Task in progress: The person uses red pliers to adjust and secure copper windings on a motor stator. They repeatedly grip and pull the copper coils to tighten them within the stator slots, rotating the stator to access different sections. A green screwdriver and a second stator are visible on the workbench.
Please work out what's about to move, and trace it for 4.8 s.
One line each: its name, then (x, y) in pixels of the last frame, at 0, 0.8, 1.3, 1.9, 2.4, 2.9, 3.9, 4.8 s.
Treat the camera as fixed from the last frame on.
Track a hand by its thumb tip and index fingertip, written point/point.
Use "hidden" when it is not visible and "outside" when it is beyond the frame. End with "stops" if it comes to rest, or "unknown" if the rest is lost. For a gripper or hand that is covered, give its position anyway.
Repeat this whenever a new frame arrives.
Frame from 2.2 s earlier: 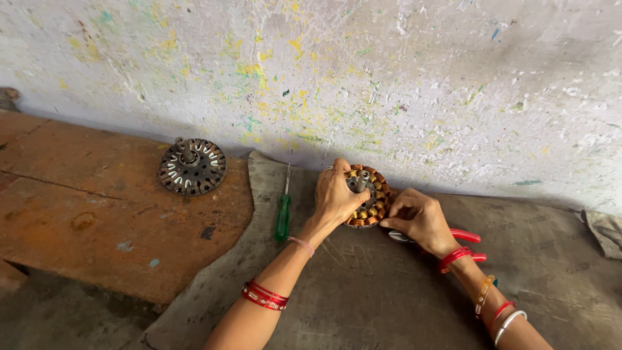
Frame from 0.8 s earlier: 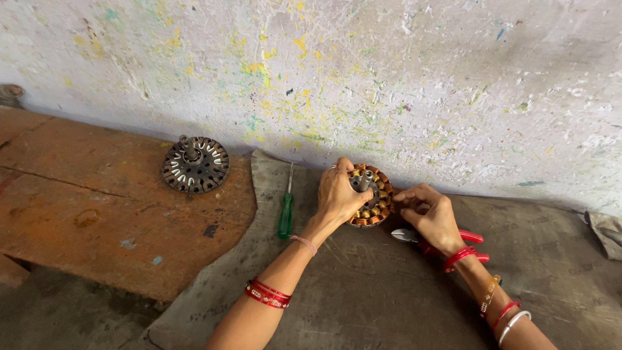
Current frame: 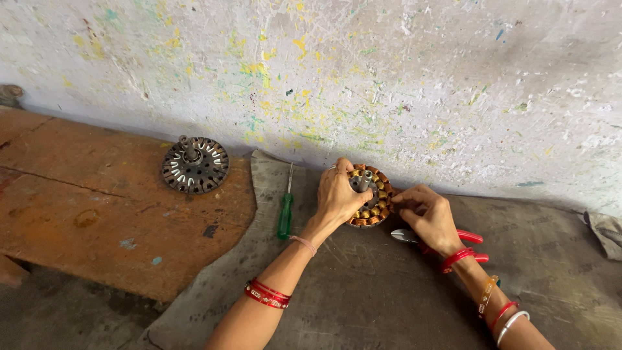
copper-wound motor stator: (364, 195) (364, 196) (368, 199) (368, 196) (365, 197) (365, 197) (354, 181) (356, 182)
left hand: (369, 192)/(351, 171) (368, 195)/(353, 172) (371, 198)/(358, 175) (371, 196)/(357, 174) (371, 196)/(356, 173) (367, 195)/(352, 166) (356, 181)/(338, 157) (361, 186)/(344, 157)
right hand: (404, 213)/(396, 201) (391, 206)/(399, 194) (389, 203)/(403, 207) (411, 195)/(405, 186) (394, 207)/(391, 196) (412, 193)/(407, 188) (411, 209)/(405, 198) (406, 212)/(384, 194)

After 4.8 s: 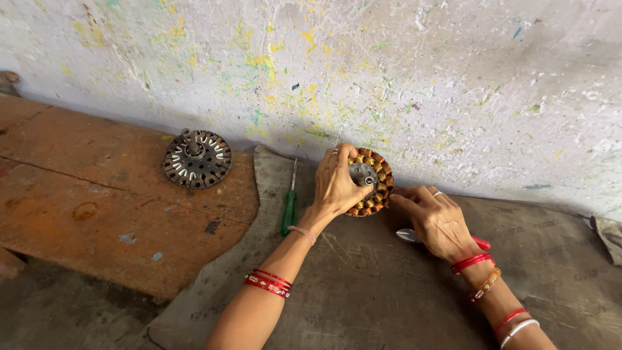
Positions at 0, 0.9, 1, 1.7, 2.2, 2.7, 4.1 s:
red-handled pliers: (435, 242) (435, 242) (435, 242) (435, 242) (427, 233) (426, 225) (426, 214)
left hand: (369, 186)/(354, 157) (369, 188)/(360, 159) (369, 188)/(359, 159) (373, 186)/(355, 148) (388, 209)/(369, 209) (383, 213)/(381, 197) (382, 215)/(381, 201)
right hand: (415, 213)/(393, 195) (415, 216)/(394, 199) (415, 217)/(394, 199) (419, 251)/(430, 226) (456, 249)/(441, 216) (446, 229)/(437, 211) (423, 226)/(452, 230)

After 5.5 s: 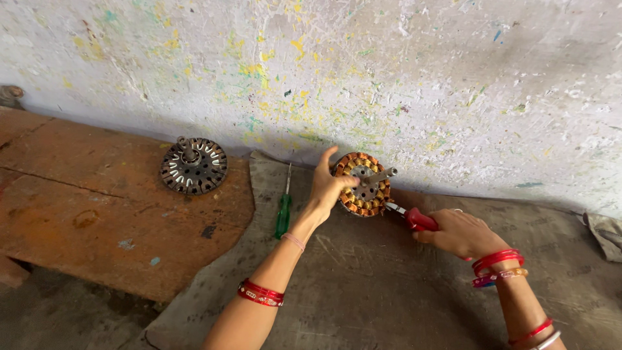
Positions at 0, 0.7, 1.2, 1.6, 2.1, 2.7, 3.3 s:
copper-wound motor stator: (362, 184) (358, 184) (350, 169) (343, 165) (344, 165) (346, 167) (354, 170)
red-handled pliers: (418, 220) (414, 217) (402, 209) (401, 207) (409, 208) stops
left hand: (360, 182)/(336, 148) (347, 162)/(338, 161) (340, 148)/(330, 141) (329, 145)/(324, 139) (318, 145)/(318, 144) (328, 146)/(323, 142) (347, 152)/(337, 144)
right hand: (417, 234)/(437, 235) (423, 236)/(431, 231) (410, 232)/(416, 218) (409, 227)/(404, 208) (411, 233)/(399, 219) (405, 214)/(414, 200) (402, 216)/(414, 209)

